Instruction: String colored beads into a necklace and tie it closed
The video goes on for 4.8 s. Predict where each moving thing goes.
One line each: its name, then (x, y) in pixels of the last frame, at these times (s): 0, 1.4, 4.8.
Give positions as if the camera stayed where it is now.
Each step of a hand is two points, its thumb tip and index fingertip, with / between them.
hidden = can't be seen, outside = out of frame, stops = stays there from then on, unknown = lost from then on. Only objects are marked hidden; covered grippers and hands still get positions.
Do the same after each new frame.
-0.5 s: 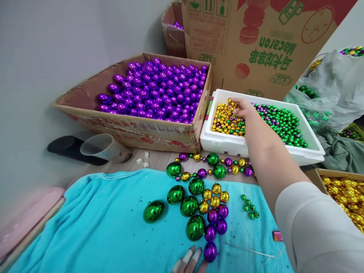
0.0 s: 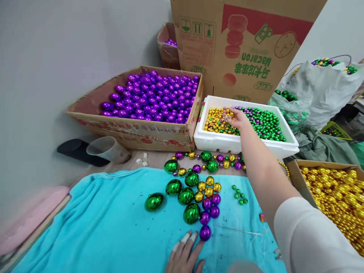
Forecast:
handful of small gold beads: (229, 114) (234, 194) (230, 189)
left hand: (198, 258)/(204, 240) (207, 261)/(208, 240) unknown
right hand: (230, 109)/(228, 108) (235, 198)/(229, 181) (244, 124)/(246, 121)

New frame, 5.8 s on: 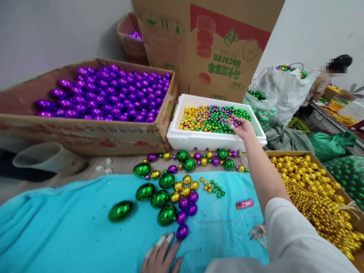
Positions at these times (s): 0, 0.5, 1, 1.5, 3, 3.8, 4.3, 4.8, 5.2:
handful of small purple beads: (234, 122) (225, 160) (214, 206) stops
long needle with white thread: (217, 221) (217, 221) (217, 221) (217, 221) (253, 198) (262, 203) (324, 211) (289, 221) (243, 221)
left hand: (178, 253)/(182, 236) (184, 255)/(185, 236) (185, 255)/(186, 235) (186, 255)/(186, 234) (252, 236)/(247, 233) (232, 235)/(235, 227) (228, 199)/(229, 196) (233, 194)/(235, 193) (219, 191)/(223, 189)
right hand: (235, 117)/(233, 114) (211, 195)/(208, 189) (233, 197)/(230, 195) (245, 212)/(241, 211) (248, 227)/(246, 221) (262, 227)/(261, 223) (309, 240)/(304, 236) (290, 235)/(286, 231) (257, 238)/(254, 238)

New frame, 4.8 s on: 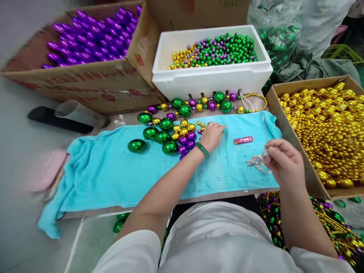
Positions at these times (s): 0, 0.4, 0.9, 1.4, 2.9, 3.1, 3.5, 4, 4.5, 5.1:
long needle with white thread: (266, 133) (226, 147) (221, 148) (219, 150) (212, 163) (211, 164) (211, 165) (219, 147) (226, 139) (220, 143)
small green bead: hidden (201, 125) (196, 127) (199, 134) (226, 170) (225, 171) (219, 168) (232, 157) (238, 151) (237, 155)
large purple bead: hidden hidden hidden hidden (182, 154) (181, 154) (195, 157) (225, 151) (232, 144) (229, 149)
left hand: (224, 133)/(226, 132) (198, 123)/(203, 121) (194, 127)/(195, 124) (203, 137)/(196, 122) (177, 155)/(178, 150) (177, 155)/(177, 150) (196, 162)/(188, 147) (194, 152)/(196, 150) (208, 134)/(207, 134) (198, 130)/(201, 125)
right hand: (269, 149)/(267, 148) (240, 160)/(238, 161) (237, 162)/(235, 163) (232, 160)/(232, 162) (231, 174)/(230, 175) (231, 174)/(230, 176) (223, 172)/(223, 175) (234, 160)/(234, 161) (240, 155)/(240, 156) (240, 159)/(240, 160)

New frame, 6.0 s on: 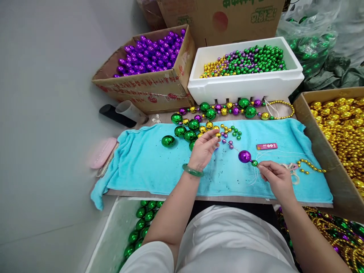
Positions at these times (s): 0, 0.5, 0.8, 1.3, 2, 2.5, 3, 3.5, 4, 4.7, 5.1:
long needle with white thread: (236, 149) (237, 151) (242, 147) (228, 157) (223, 158) (230, 160) (229, 158) (229, 159) (226, 157) (204, 155) (184, 164)
small green bead: (254, 163) (250, 164) (256, 162) (247, 167) (244, 169) (244, 168) (244, 166) (243, 166) (244, 163) (254, 157) (260, 153)
large purple bead: (245, 156) (243, 157) (249, 155) (238, 163) (234, 164) (234, 163) (235, 162) (236, 163) (236, 161) hidden hidden
small gold bead: (218, 135) (237, 149) (244, 148) (230, 157) (226, 158) (226, 158) (229, 157) (231, 159) (230, 158) hidden hidden
large green bead: (193, 146) (193, 146) (193, 146) (193, 147) (202, 148) (216, 151) (217, 150) (216, 152) (219, 154) (220, 171) (224, 167)
left hand: (219, 139)/(218, 132) (239, 154)/(232, 134) (212, 145)/(213, 140) (199, 152)/(194, 140) (208, 155)/(201, 139) (218, 156)/(212, 142) (222, 157)/(209, 139) (225, 163)/(212, 140) (209, 149)/(211, 147) (182, 146)/(186, 143) (221, 178)/(223, 168)
right hand: (259, 167)/(258, 169) (251, 167)/(252, 169) (257, 166)/(258, 167) (249, 169)/(250, 173) (247, 172)/(248, 176) (249, 169)/(249, 174) (246, 169)/(246, 170) (243, 170)/(244, 169) (247, 168)/(246, 161) (219, 162)/(217, 163) (216, 163)/(213, 162)

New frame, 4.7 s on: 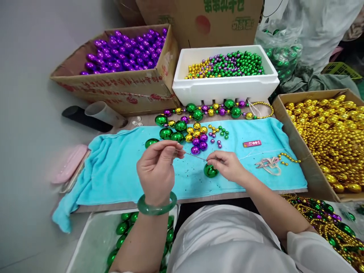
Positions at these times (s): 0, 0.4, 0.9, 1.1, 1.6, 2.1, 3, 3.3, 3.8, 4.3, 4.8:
long needle with white thread: (193, 155) (174, 166) (144, 182) (139, 173) (127, 178) (240, 134) (222, 153) (219, 154) (218, 156) (221, 153) (228, 140)
large green bead: (211, 170) (213, 166) (215, 162) (220, 159) (223, 158) stops
small purple bead: hidden hidden hidden hidden hidden hidden (204, 134) (201, 135) (200, 136) (216, 147) (237, 155)
left hand: (171, 147)/(175, 144) (212, 178)/(213, 168) (215, 169)/(215, 155) (217, 165)/(218, 152) (213, 160)/(215, 148) (214, 143)/(216, 144) (202, 134)/(205, 131) (200, 136)/(200, 131) (201, 138)/(198, 133) (212, 146)/(207, 132) (200, 131)/(203, 130)
right hand: (209, 161)/(207, 163) (206, 163)/(203, 162) (189, 190)/(182, 194) (187, 186)/(182, 187) (186, 193)/(177, 192) (243, 159)/(241, 158) (235, 167)/(232, 167) (233, 169)/(230, 170) (232, 169)/(229, 171) (231, 165)/(228, 165) (240, 159)/(238, 159)

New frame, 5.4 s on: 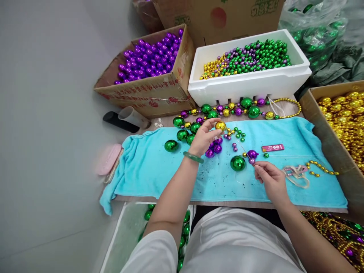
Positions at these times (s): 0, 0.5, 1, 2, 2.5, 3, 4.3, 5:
long needle with white thread: (241, 148) (249, 139) (261, 136) hidden hidden hidden hidden (217, 165)
small purple bead: (251, 161) (257, 155) (267, 154) hidden hidden hidden (260, 161) (227, 177)
medium gold bead: (220, 127) (248, 144) (252, 131) outside outside hidden hidden hidden
medium gold bead: hidden hidden hidden hidden hidden hidden outside (203, 145)
left hand: (222, 131)/(220, 120) (230, 142)/(232, 135) (252, 137)/(257, 127) outside outside unknown
right hand: (256, 166)/(253, 167) (259, 161)/(258, 160) (270, 160)/(267, 160) unknown

